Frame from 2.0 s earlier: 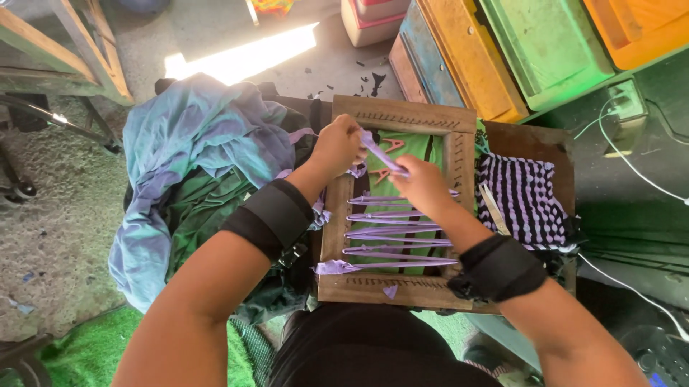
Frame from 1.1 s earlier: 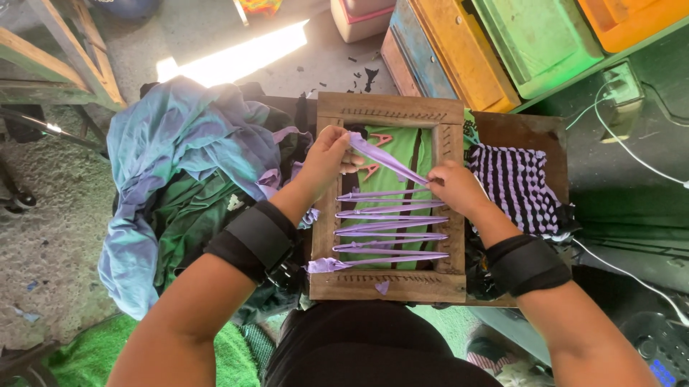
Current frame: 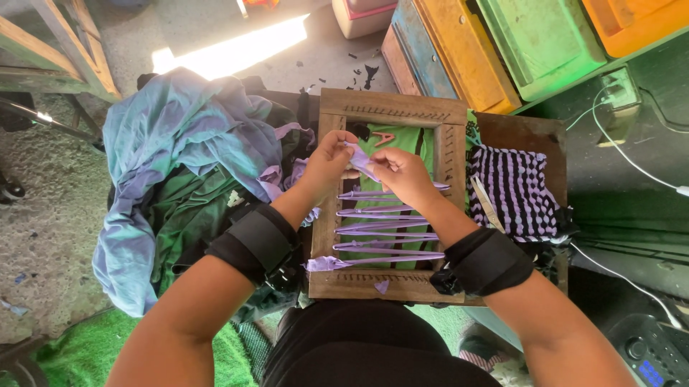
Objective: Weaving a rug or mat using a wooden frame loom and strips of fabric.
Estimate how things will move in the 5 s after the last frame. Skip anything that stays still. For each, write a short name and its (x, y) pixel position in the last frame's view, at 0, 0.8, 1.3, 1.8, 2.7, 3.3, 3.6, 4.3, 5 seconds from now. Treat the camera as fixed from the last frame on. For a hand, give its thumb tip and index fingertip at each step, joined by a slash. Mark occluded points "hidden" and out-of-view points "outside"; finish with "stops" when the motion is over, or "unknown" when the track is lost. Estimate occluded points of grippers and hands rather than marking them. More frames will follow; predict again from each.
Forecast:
long lavender fabric strip: (363, 161) (374, 174) (379, 177) (401, 189) (359, 198) (380, 181) (382, 180) (372, 179) (365, 183)
left hand: (352, 149)/(353, 139) (364, 173)/(371, 163) (353, 175)/(353, 171) (363, 186)/(366, 183) (333, 180)/(333, 178) (353, 173)/(343, 166) (359, 166)/(349, 165) (361, 175)/(370, 166) (356, 177)/(358, 173)
right hand: (369, 169)/(369, 159) (380, 158)/(382, 153) (402, 189)/(400, 184) (440, 195)/(443, 192) (373, 194)/(373, 187) (403, 192)/(397, 187) (407, 194)/(402, 187) (379, 185)/(380, 180) (376, 190)/(372, 177)

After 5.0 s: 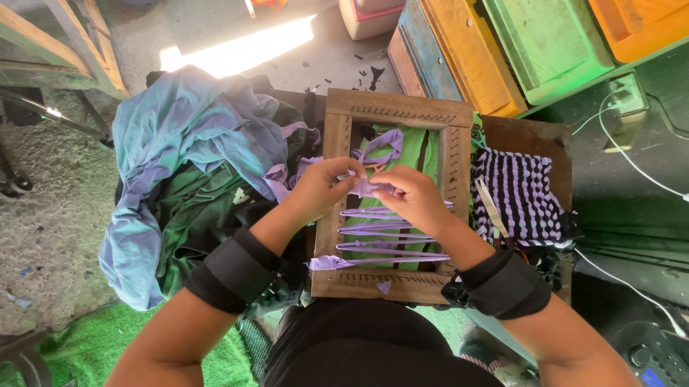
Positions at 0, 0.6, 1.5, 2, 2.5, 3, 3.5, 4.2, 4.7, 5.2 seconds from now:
long lavender fabric strip: (365, 187) (371, 196) (371, 177) (371, 175) (390, 189) (391, 188) (398, 188) (421, 185) (426, 179) (438, 181)
left hand: (356, 180)/(358, 176) (354, 195)/(360, 189) (383, 209)/(371, 201) (380, 196)/(380, 192) (366, 186)/(377, 179) (364, 180)/(374, 175) (374, 180)/(383, 175) (406, 196)/(411, 192) (438, 208)/(441, 209) (442, 213)/(438, 215)
right hand: (376, 193)/(373, 180) (366, 198)/(370, 189) (374, 187)/(380, 178) (373, 188)/(386, 180) (434, 198)/(432, 194) (445, 213)/(447, 209) (455, 212)/(456, 206) (458, 211)/(463, 207) (464, 205)/(467, 201) (464, 213)/(462, 207)

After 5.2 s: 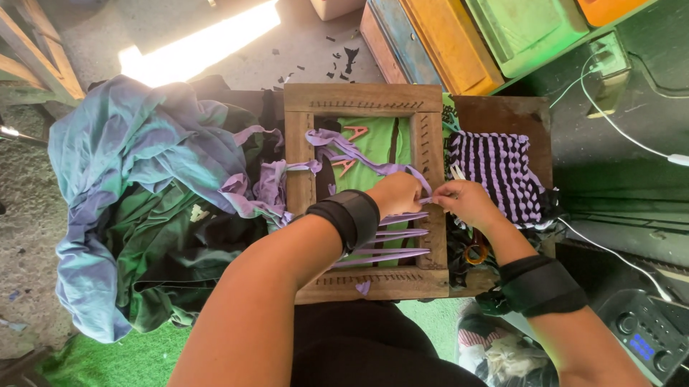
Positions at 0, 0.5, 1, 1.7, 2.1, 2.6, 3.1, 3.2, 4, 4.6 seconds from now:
long lavender fabric strip: (407, 171) (409, 171) (426, 198) (431, 193) (406, 192) (389, 191) (322, 194) (314, 190) (314, 180) (311, 163)
left hand: (413, 204)/(409, 207) (413, 196)/(413, 197) (416, 191)/(417, 185) (425, 180)/(427, 168) (380, 178)/(384, 175) (354, 184)/(355, 178) (306, 200)/(300, 193) (306, 208)/(300, 183) (308, 173)/(314, 174) (325, 179)/(326, 177)
right hand: (435, 203)/(433, 196) (437, 200)/(436, 198) (434, 201)/(437, 199) (436, 203)/(442, 202) (431, 201)/(432, 198) (409, 186)/(406, 179) (335, 204)/(337, 196) (325, 210)/(328, 200) (318, 191)/(316, 194) (319, 167)/(317, 159)

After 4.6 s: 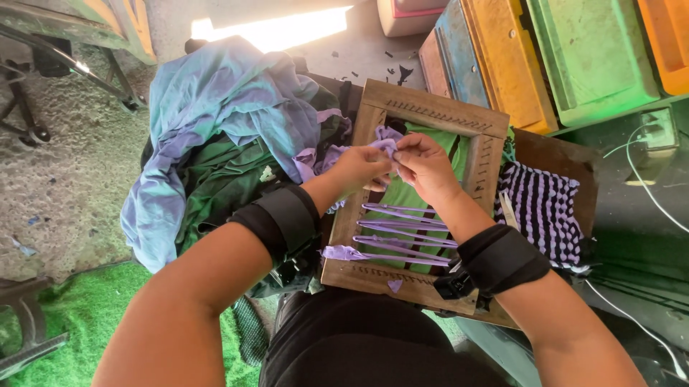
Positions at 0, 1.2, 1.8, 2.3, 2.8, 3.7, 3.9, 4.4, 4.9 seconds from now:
long lavender fabric strip: (388, 151) (372, 190) (369, 191) (397, 183) (418, 166) (470, 180) (468, 186) (452, 191) (444, 162)
left hand: (394, 170)/(393, 168) (370, 189)/(364, 185) (358, 191)/(357, 179) (363, 190)/(361, 188) (393, 155)/(404, 153) (450, 172)/(434, 169) (452, 176)/(447, 176) (414, 175)/(414, 177) (421, 156)/(414, 152)
right hand: (399, 155)/(400, 147) (374, 186)/(376, 181) (382, 183)/(383, 185) (426, 183)/(433, 183) (446, 185)/(446, 185) (488, 207)/(491, 201) (487, 206)/(488, 202) (480, 205)/(481, 202) (456, 185)/(452, 178)

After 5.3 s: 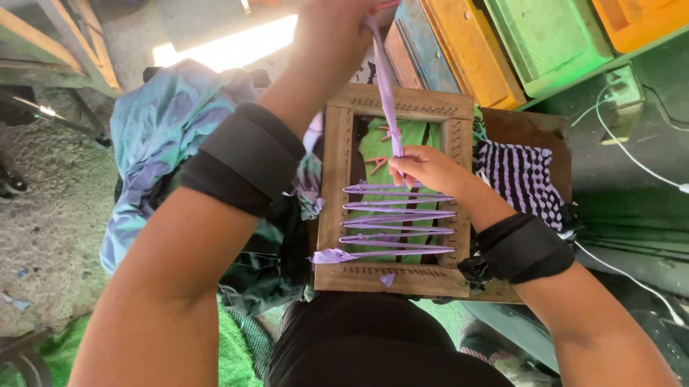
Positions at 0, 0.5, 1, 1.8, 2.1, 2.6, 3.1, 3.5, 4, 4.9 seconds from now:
long lavender fabric strip: (389, 108) (366, 130) (357, 159) (384, 147) (408, 154) (428, 154) (423, 160) (421, 163) (421, 164) (380, 158)
left hand: (352, 43)/(353, 40) (383, 185)/(379, 166) (344, 168)/(342, 170) (334, 168)/(329, 168) (359, 161)/(375, 130) (395, 156)/(396, 154) (381, 155)/(400, 154) (374, 159)/(393, 157) (376, 161)/(388, 160) (291, 137)/(295, 137)
right hand: (392, 164)/(394, 175) (373, 137)/(369, 143) (365, 141)/(366, 139) (408, 158)/(409, 156) (447, 156)/(442, 155) (462, 161)/(458, 155) (460, 162)/(463, 159) (463, 171)/(464, 165) (460, 171)/(462, 164) (451, 174)/(453, 170)

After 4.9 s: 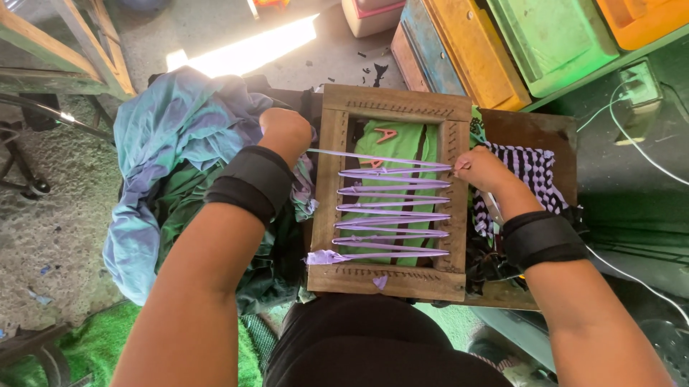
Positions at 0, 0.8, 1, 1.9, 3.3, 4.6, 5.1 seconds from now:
long lavender fabric strip: (382, 159) (343, 122) (345, 104) (394, 109) (389, 187) (382, 195) (357, 164)
left hand: (293, 139)/(297, 140) (336, 124)/(331, 121) (340, 136)/(336, 124) (303, 64)/(303, 56) (354, 180)/(359, 177) (311, 173)/(314, 168) (354, 141)/(355, 135)
right hand: (456, 174)/(458, 170) (341, 124)/(343, 132) (356, 105)/(352, 108) (453, 89)/(460, 62) (424, 210)/(423, 206) (453, 202)/(453, 197) (352, 167)/(354, 171)

